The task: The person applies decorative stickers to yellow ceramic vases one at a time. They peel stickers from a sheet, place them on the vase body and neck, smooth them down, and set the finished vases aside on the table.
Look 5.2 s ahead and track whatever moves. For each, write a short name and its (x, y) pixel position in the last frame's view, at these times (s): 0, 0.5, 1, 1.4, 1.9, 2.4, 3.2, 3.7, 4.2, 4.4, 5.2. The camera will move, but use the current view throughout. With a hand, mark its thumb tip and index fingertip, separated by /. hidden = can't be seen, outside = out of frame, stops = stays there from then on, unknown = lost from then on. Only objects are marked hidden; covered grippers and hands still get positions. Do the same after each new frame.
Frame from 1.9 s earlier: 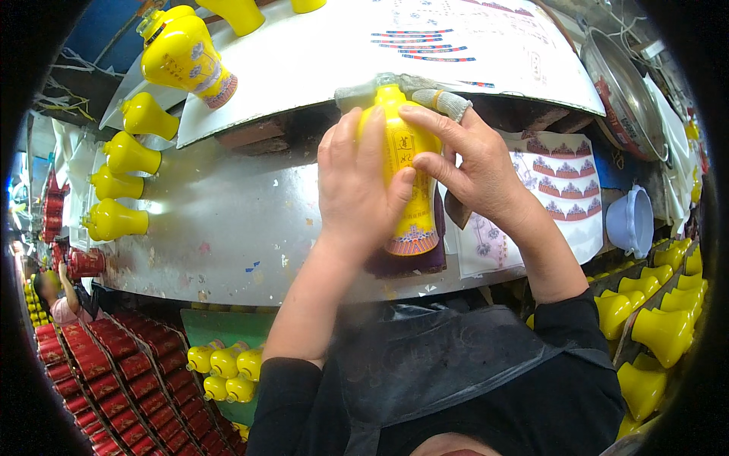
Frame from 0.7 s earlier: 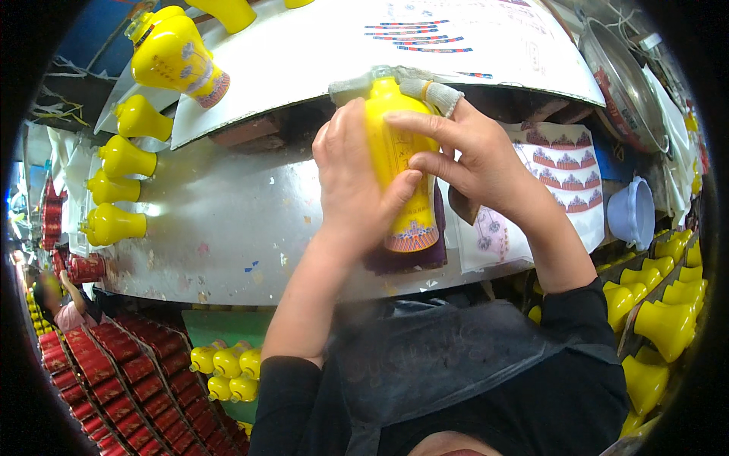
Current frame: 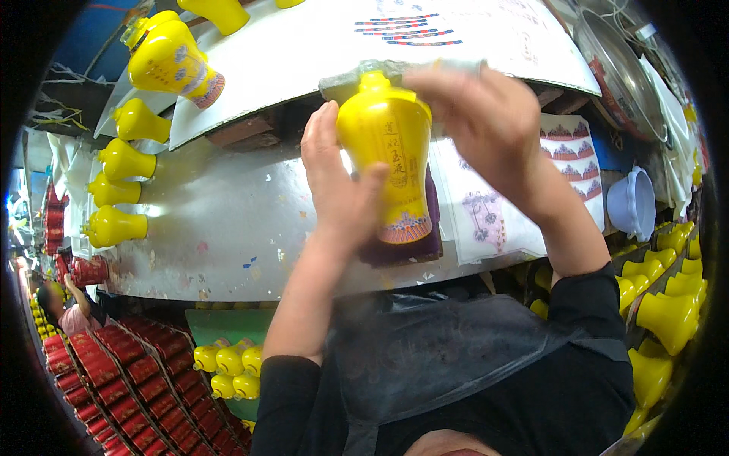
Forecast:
flat brown scraper: (459, 137) (455, 100) (436, 76) (444, 175) (455, 184) (459, 221) (451, 118) (448, 130) (446, 141) (445, 146) (420, 101)
left hand: (389, 162)/(329, 107) (382, 180)/(327, 132) (356, 97)/(360, 92) (353, 105)/(369, 93) (339, 104)/(350, 89) (364, 187)/(338, 146) (374, 190)/(343, 148) (322, 179)/(344, 150) (324, 173)/(345, 147) (366, 169)/(337, 140) (399, 168)/(330, 113)
right hand: (434, 100)/(417, 81) (458, 107)/(458, 75) (440, 58)/(428, 49) (396, 127)/(380, 96) (415, 143)/(398, 96) (421, 178)/(424, 121) (451, 127)/(460, 106) (381, 260)/(370, 251) (419, 226)/(398, 220) (455, 157)/(457, 140) (427, 104)/(420, 81)

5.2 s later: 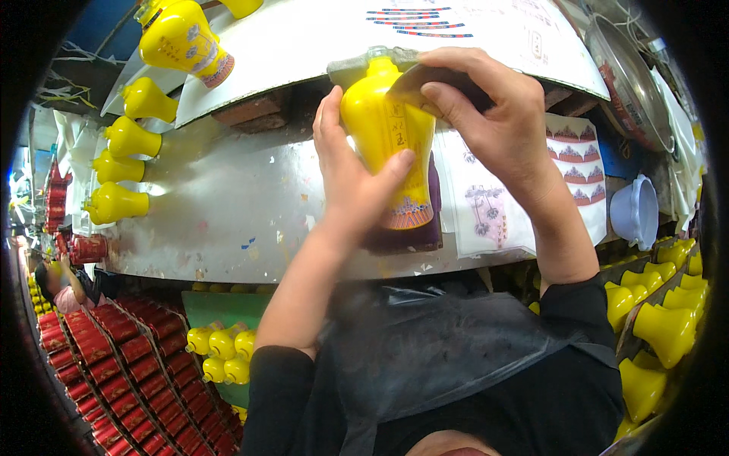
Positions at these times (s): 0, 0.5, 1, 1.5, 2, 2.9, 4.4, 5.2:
flat brown scraper: (427, 87) (427, 56) (422, 137) (434, 150) (425, 192) (449, 153) (447, 224) (459, 217)
left hand: (403, 154)/(337, 96) (375, 81)/(370, 78) (339, 75)/(367, 73) (395, 177)/(345, 130) (384, 180)/(346, 126) (366, 170)/(356, 128) (375, 173)/(340, 134) (365, 162)/(347, 129)
right hand: (433, 89)/(428, 67) (444, 62)/(433, 41) (442, 154)/(433, 133) (439, 153)/(442, 129) (430, 199)/(441, 194) (468, 166)/(470, 157) (407, 174)/(400, 147) (412, 172)/(398, 147)

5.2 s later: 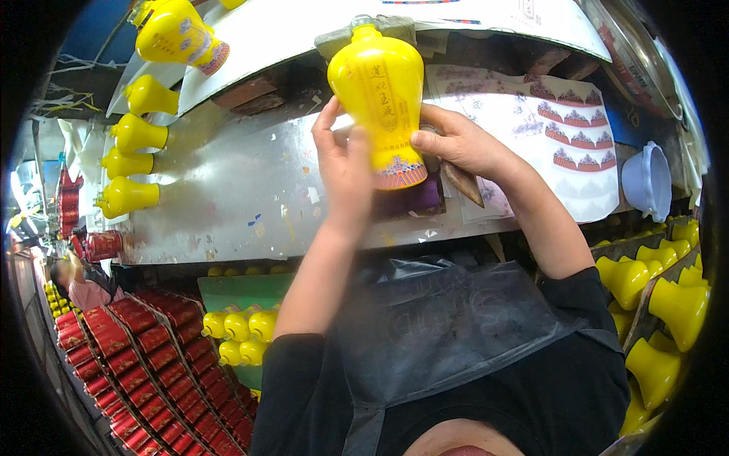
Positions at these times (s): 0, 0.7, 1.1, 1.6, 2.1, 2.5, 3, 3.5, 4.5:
flat brown scraper: (461, 181) (463, 182) (464, 184) (411, 46) (390, 12) (398, 34) (382, 114) (398, 179) (400, 38)
left hand: (359, 129)/(340, 100) (376, 124)/(335, 94) (390, 127)/(329, 84) (393, 107)/(333, 61) (365, 56)/(361, 53) (375, 63)/(357, 47) (357, 58)/(361, 49) (369, 43)/(363, 41) (398, 108)/(334, 56)
right hand: (408, 136)/(395, 115) (410, 129)/(397, 116) (411, 136)/(402, 118) (419, 51)/(409, 22) (392, 10)/outside (406, 29)/(399, 7) (414, 131)/(395, 119) (424, 198)/(415, 187) (401, 21)/(393, 4)

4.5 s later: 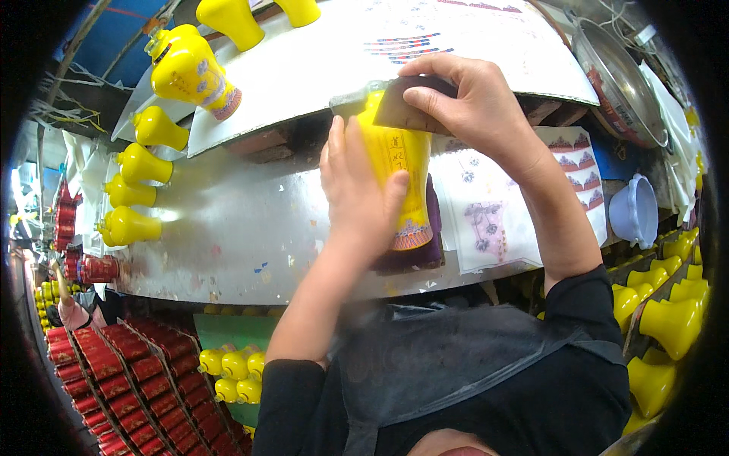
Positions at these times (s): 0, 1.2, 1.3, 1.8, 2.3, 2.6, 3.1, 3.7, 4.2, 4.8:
yellow ceramic vase: (399, 164) (379, 159) (376, 160) (385, 161) (390, 161) (392, 171) stops
flat brown scraper: (410, 105) (446, 194) (449, 202) (488, 245) (518, 282) (531, 300) (504, 326) (456, 205) (467, 182) (462, 197)
purple lotus flower sticker: (486, 229) (486, 229) (486, 229) (486, 229) (499, 253) (484, 280) (450, 274) (394, 171) stops
left hand: (405, 171)/(348, 118) (393, 229)/(366, 186) (398, 229)/(380, 185) (400, 228)/(364, 182) (407, 232)/(366, 181) (425, 254)/(387, 210) (433, 269)/(435, 263) (369, 151)/(365, 146) (362, 163)/(340, 140) (355, 178)/(343, 144)
right hand: (412, 89)/(405, 70) (425, 237)/(417, 224) (467, 210)/(459, 195) (492, 279)/(496, 242) (515, 270)/(511, 259) (510, 261)/(490, 256) (481, 268)/(457, 222) (409, 153)/(418, 151) (437, 125)/(433, 122) (420, 136)/(420, 97)

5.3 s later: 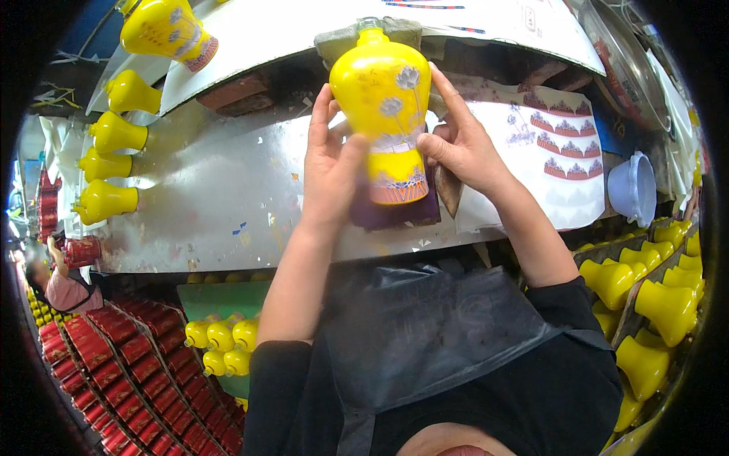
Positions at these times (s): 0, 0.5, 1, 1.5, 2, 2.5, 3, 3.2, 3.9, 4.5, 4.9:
flat brown scraper: (449, 189) (443, 199) (436, 197) (442, 200) (437, 196) (438, 197) (442, 168) (432, 153) (442, 154) (450, 196) (447, 196)
right hand: (419, 136)/(429, 70) (410, 145)/(428, 74) (409, 137)/(428, 73) (409, 143)/(427, 77) (408, 132)/(427, 76) (408, 136)/(428, 75) (392, 100)/(409, 41) (384, 85)/(404, 45) (398, 98)/(375, 62) (416, 141)/(428, 70) (413, 135)/(429, 69)

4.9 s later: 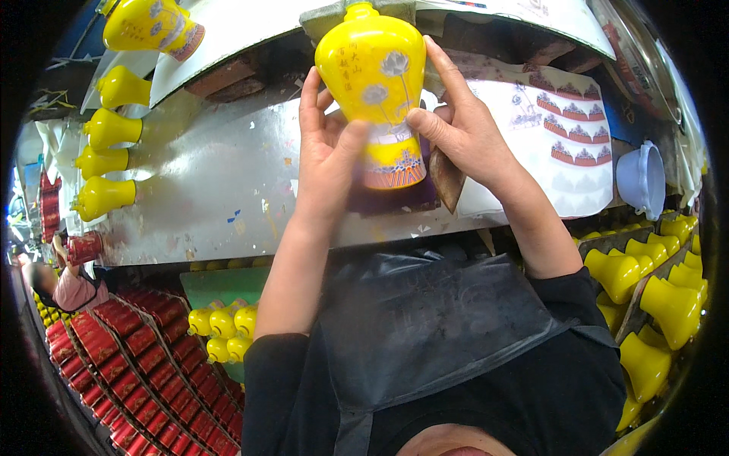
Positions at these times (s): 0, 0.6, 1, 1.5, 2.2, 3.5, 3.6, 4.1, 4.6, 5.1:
left hand: (368, 123)/(314, 72) (368, 123)/(316, 71) (348, 115)/(317, 74) (374, 124)/(319, 74) stops
right hand: (409, 115)/(426, 45) (413, 115)/(427, 48) (429, 106)/(427, 44) (404, 120)/(424, 47) stops

